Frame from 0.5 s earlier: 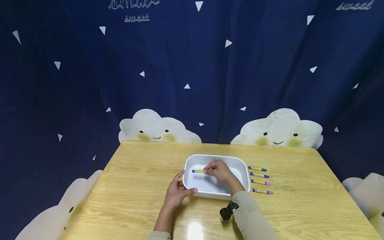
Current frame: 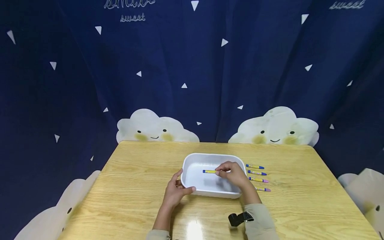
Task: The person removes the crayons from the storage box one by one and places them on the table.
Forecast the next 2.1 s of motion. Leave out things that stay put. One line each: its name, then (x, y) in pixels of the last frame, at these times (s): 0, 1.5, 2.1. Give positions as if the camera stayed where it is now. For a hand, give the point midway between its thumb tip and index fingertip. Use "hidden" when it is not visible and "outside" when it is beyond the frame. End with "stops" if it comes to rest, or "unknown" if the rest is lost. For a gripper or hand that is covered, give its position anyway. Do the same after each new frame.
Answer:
yellow crayon with blue end: (212, 171) (257, 187) (260, 197)
right hand: (218, 172) (263, 187) (265, 197)

